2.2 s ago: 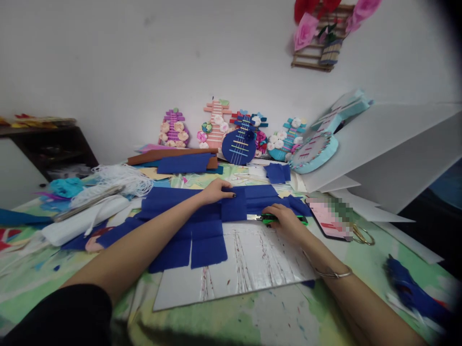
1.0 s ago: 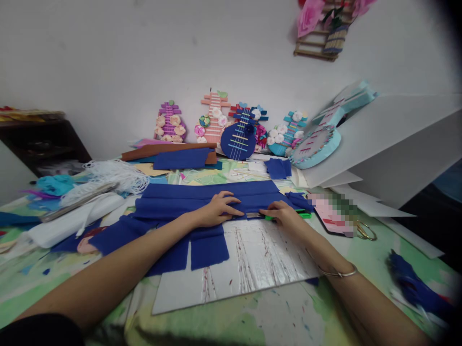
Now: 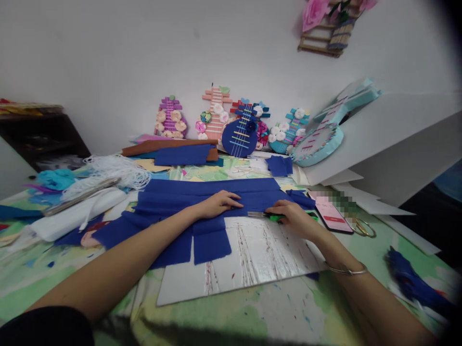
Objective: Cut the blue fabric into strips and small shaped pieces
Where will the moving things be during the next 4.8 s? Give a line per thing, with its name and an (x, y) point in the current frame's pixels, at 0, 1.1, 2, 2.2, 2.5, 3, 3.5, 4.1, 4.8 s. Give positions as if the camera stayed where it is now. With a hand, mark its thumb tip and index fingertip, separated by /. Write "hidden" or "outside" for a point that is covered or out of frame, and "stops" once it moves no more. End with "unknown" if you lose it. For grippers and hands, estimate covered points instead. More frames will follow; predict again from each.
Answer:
right hand: (285, 219)/(264, 213) (278, 220)/(258, 213) (285, 220)/(262, 213) (283, 219)/(260, 212) (276, 220)/(256, 213) (283, 223)/(260, 216) (278, 221)/(255, 214) (275, 222)/(253, 214) (283, 224)/(259, 217)

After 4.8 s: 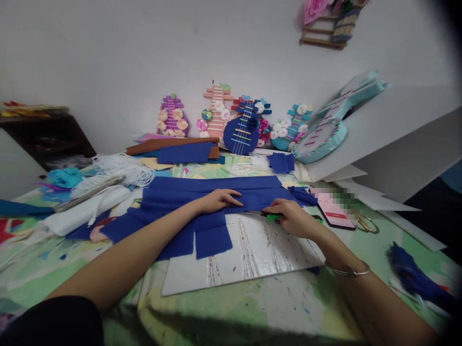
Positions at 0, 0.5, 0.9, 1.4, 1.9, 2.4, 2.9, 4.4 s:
left hand: (231, 204)/(242, 206) (233, 210)/(243, 207) (233, 215)/(242, 208) (234, 215)/(243, 207) (234, 218)/(243, 209) (235, 212)/(243, 208) (233, 209)/(242, 208) (233, 209)/(243, 208)
right hand: (283, 219)/(259, 213) (279, 218)/(257, 210) (274, 217)/(254, 210) (275, 216)/(255, 210) (280, 219)/(256, 212) (280, 218)/(257, 211) (277, 217)/(254, 211) (275, 221)/(252, 213)

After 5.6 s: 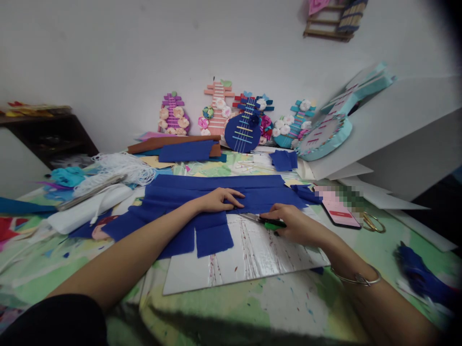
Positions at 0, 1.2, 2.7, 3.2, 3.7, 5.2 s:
green utility knife: (276, 224) (273, 217) (270, 218) (267, 218) (269, 221) (274, 223)
right hand: (282, 229)/(259, 222) (281, 219)/(256, 209) (278, 220)/(253, 211) (274, 221)/(250, 211) (274, 222)/(249, 213) (280, 223)/(254, 215)

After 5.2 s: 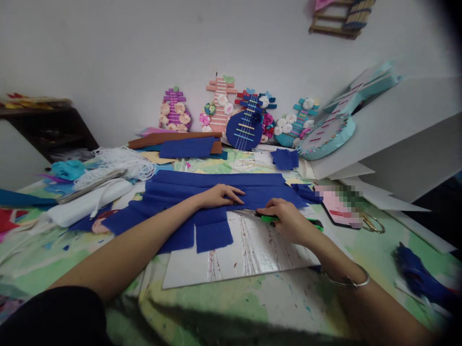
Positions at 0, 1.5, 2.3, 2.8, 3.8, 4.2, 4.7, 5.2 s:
green utility knife: (274, 220) (273, 220) (271, 220) (271, 220) (268, 223) (275, 221) (291, 228) (291, 228)
left hand: (233, 203)/(244, 203) (234, 203)/(245, 203) (233, 203)/(245, 203) (233, 203)/(245, 203) (234, 203)/(245, 204) (235, 202)/(245, 203) (237, 199)/(245, 188) (232, 195)/(235, 191)
right hand: (280, 220)/(255, 212) (278, 221)/(251, 213) (278, 222)/(251, 214) (277, 222)/(250, 214) (275, 225)/(249, 215) (283, 224)/(255, 213) (304, 200)/(292, 193) (316, 185)/(310, 183)

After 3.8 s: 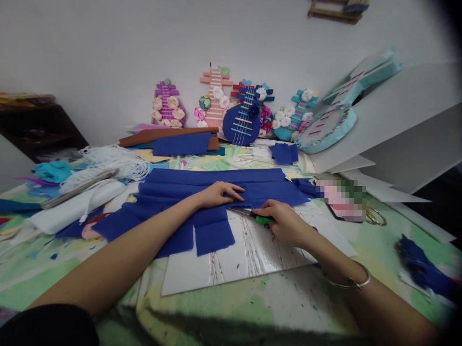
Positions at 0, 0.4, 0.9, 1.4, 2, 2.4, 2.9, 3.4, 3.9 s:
green utility knife: (270, 221) (277, 219) (293, 225) stops
small blue fabric rectangle: hidden hidden hidden hidden hidden hidden (267, 201) (270, 243) (269, 238)
left hand: (234, 201)/(245, 201) (234, 201)/(245, 201) (237, 197)/(245, 185) (231, 193)/(234, 189) (226, 186)/(228, 181) (229, 185)/(231, 185) (263, 196)/(260, 192) (262, 218)/(264, 215) (260, 215)/(260, 211)
right hand: (277, 223)/(250, 213) (286, 222)/(256, 211) (306, 195)/(293, 188) (317, 180)/(310, 177) (306, 178)/(302, 171) (298, 174)/(298, 170) (298, 174)/(299, 172) (297, 177)/(298, 175) (304, 177)/(298, 175)

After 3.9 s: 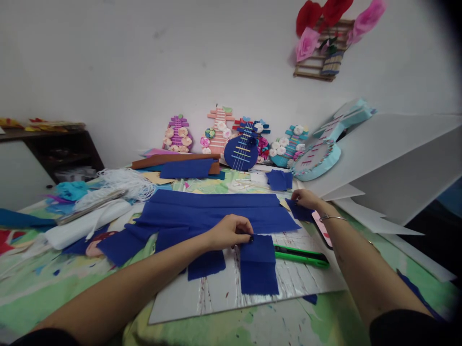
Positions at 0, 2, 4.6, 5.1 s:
stack of small blue fabric pieces: (300, 210) hidden (136, 188) (136, 188)
left hand: (251, 240)/(251, 237) (250, 236)/(249, 230) (217, 204)/(211, 196) (211, 188)/(211, 189)

